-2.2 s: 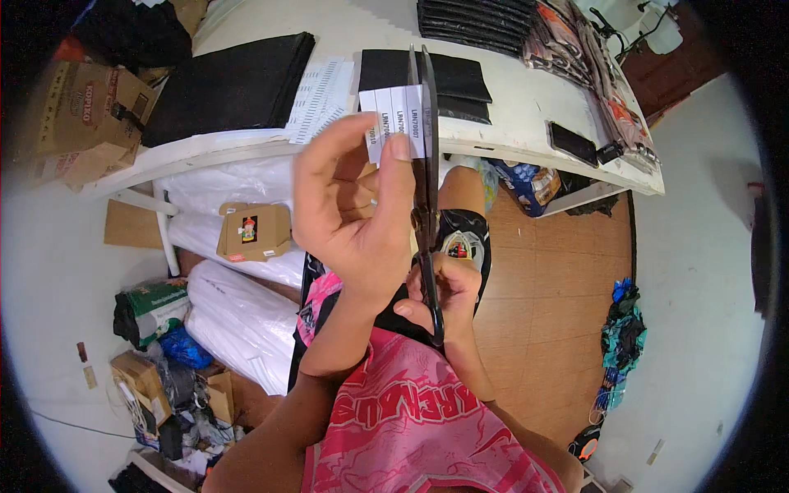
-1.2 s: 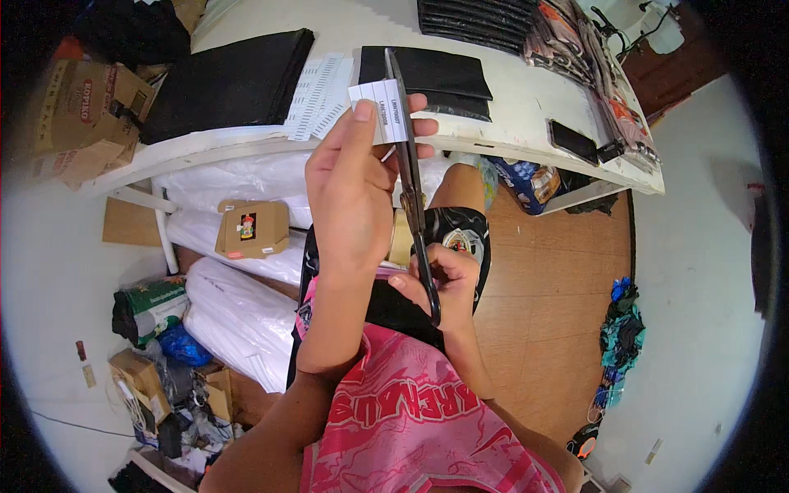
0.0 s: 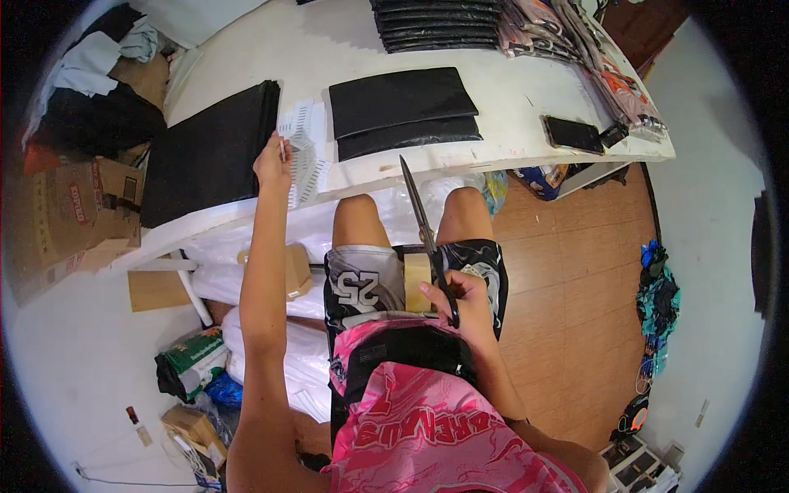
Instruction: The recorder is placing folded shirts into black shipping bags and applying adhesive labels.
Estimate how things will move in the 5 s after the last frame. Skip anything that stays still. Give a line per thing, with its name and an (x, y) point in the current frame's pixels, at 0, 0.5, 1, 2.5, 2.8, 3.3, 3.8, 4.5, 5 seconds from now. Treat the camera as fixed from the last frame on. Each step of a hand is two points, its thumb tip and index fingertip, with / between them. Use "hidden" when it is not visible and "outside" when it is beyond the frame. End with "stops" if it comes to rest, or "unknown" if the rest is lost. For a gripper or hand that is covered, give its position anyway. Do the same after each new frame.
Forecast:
large black-handled scissors: (427, 237) (510, 160) (514, 102) (522, 111) (529, 209) (512, 200) (519, 121) (513, 108) (502, 105)
small sheet of printed labels: (286, 148) hidden hidden hidden hidden hidden hidden hidden (308, 145)
single narrow white label: hidden hidden hidden (394, 117) (394, 117) (394, 117) (397, 122) (398, 124) (354, 220)
left hand: (279, 134)/(279, 134) (311, 128)/(311, 120) (364, 121)/(365, 115) (366, 183)/(362, 191) (408, 205)/(414, 204) (415, 200)/(415, 198) (391, 128)/(386, 118) (388, 130)/(383, 126) (341, 231)/(342, 227)
right hand: (422, 287)/(438, 302) (496, 193)/(509, 212) (514, 133)/(523, 124) (522, 148)/(524, 148) (549, 239)/(559, 230) (547, 242)/(553, 222) (527, 153)/(543, 154) (511, 142)/(529, 139) (522, 156)/(531, 145)

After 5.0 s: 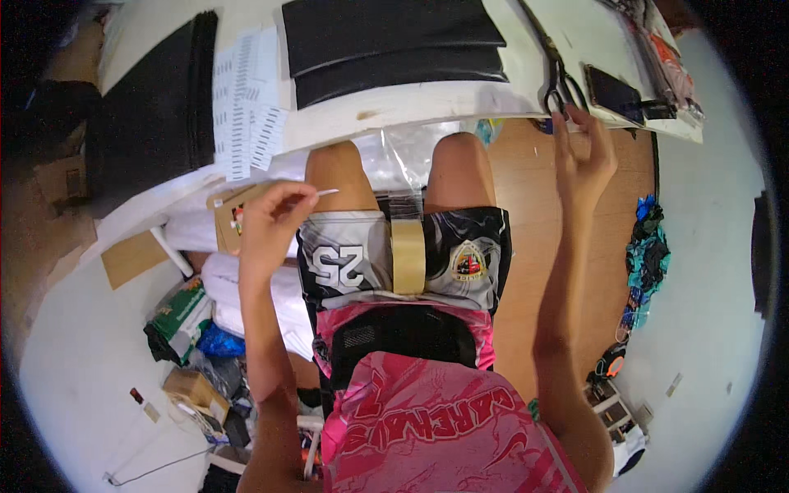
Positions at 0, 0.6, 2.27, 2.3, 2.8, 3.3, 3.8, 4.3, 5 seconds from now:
large black-handled scissors: (552, 55) (540, 93) stops
single narrow white label: (325, 192) (382, 146) (400, 144) stops
left hand: (310, 201)/(311, 194) (367, 158)/(367, 148) (377, 154)/(374, 145) (378, 153)/(374, 145) (379, 152)/(374, 144) (378, 153)/(374, 144) (380, 153)/(379, 141) (378, 153)/(374, 142) (384, 151)/(380, 147)
right hand: (558, 120)/(570, 108) (431, 153)/(424, 143) (434, 139)/(408, 147) (434, 139)/(408, 147) (432, 141)/(407, 148) (423, 150)/(406, 148) (422, 148)/(408, 147) (420, 145)/(405, 150) (426, 142)/(408, 148)

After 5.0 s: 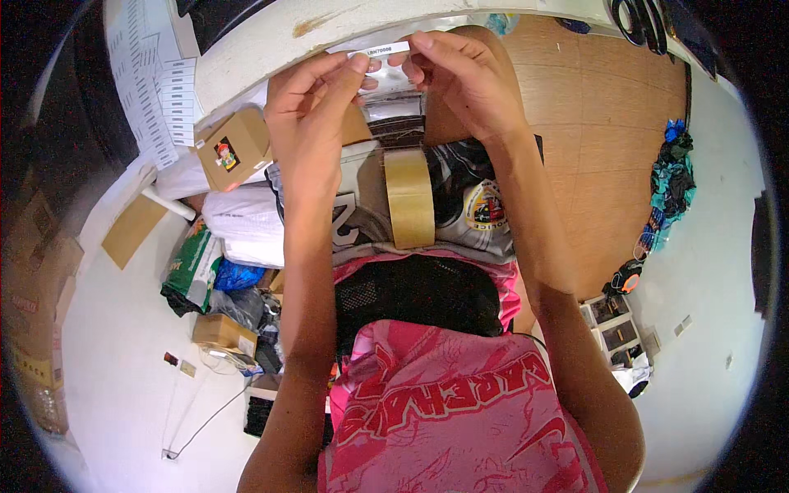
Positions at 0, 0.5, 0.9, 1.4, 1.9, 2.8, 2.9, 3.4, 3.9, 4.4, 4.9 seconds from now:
large black-handled scissors: (634, 15) (634, 15) (634, 15) hidden (649, 65) (505, 50) (507, 53) (501, 54) (520, 73) (629, 7) hidden
single narrow white label: (382, 51) (378, 50) (388, 46) (390, 40) (391, 38) (384, 35) (387, 35) (386, 36) (382, 30) (388, 28) (394, 27)
left hand: (353, 63)/(349, 56) (355, 59)/(354, 55) (365, 60)/(366, 55) (399, 81)/(409, 67) (401, 80)/(411, 66) (391, 88)/(373, 43) (390, 87)/(376, 43) (393, 89)/(382, 45) (406, 96)/(385, 37) (400, 127)/(352, 59) (391, 126)/(368, 80)
right hand: (420, 41)/(393, 52) (415, 45)/(395, 48) (647, 34)/(658, 24) unknown

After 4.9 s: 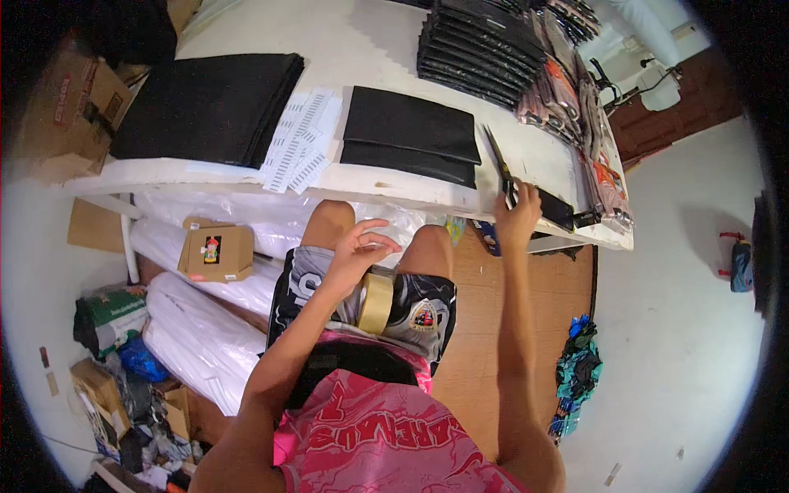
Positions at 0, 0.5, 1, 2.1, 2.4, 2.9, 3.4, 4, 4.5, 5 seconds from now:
single narrow white label: (405, 208) (408, 209) (393, 205) (353, 245) (419, 240) stops
left hand: (389, 251)/(387, 225) (386, 295)/(392, 268) (359, 352)/(364, 345) (357, 381)/(358, 371) (391, 228)/(384, 196) (395, 220)/(393, 191) (400, 214)/(396, 183) (402, 200)/(399, 178) (402, 198)/(400, 178) (401, 196)/(392, 168)
right hand: (508, 194)/(519, 177) (401, 211)/(399, 208) (400, 211)/(396, 208) (356, 250)/(357, 243) (416, 241)/(418, 236) (423, 243)/(423, 236) stops

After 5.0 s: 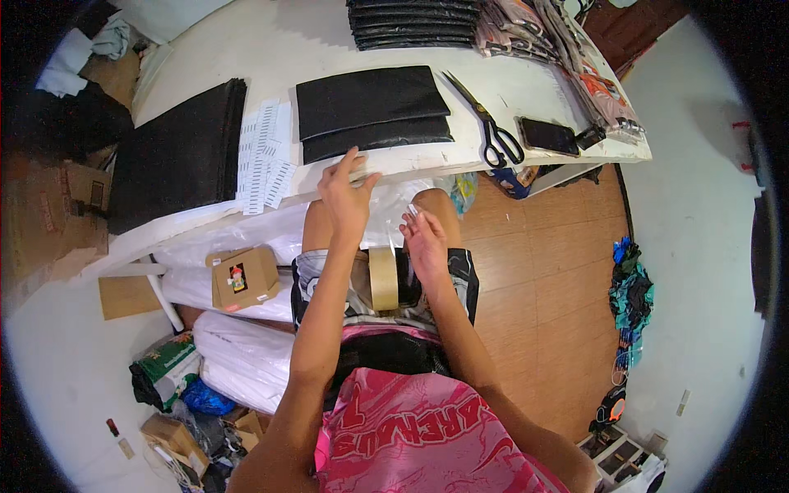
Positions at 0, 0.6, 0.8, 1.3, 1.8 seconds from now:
single narrow white label: (412, 211) (427, 198) (398, 109) (371, 117) (372, 126)
left hand: (376, 175)/(357, 151) (355, 173)/(342, 168) (349, 171)/(338, 168) (366, 143)/(358, 116) (366, 137)/(364, 131)
right hand: (420, 218)/(416, 210) (429, 194)/(426, 191) (416, 107)/(414, 114) (380, 113)/(383, 119) (377, 116)/(382, 126)

